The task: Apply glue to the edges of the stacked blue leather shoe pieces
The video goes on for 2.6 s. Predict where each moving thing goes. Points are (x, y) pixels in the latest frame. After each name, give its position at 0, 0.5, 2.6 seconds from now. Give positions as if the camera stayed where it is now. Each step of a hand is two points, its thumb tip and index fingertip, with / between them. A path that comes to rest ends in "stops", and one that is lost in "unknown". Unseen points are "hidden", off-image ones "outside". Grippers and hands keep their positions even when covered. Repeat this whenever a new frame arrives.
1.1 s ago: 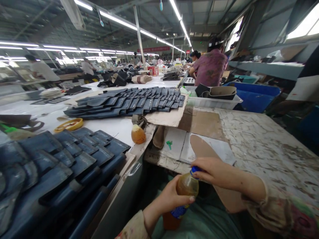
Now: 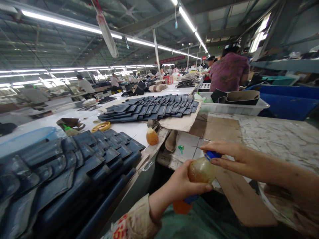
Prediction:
plastic bottle of amber liquid with blue cap: (195, 182) (192, 128) (122, 114)
long brown cardboard piece with rounded end: (239, 189) (239, 189) (112, 85)
left hand: (214, 192)/(202, 168) (214, 124)/(202, 116) (122, 78)/(112, 84)
right hand: (210, 160)/(199, 152) (199, 82)/(207, 94) (198, 129)/(196, 138)

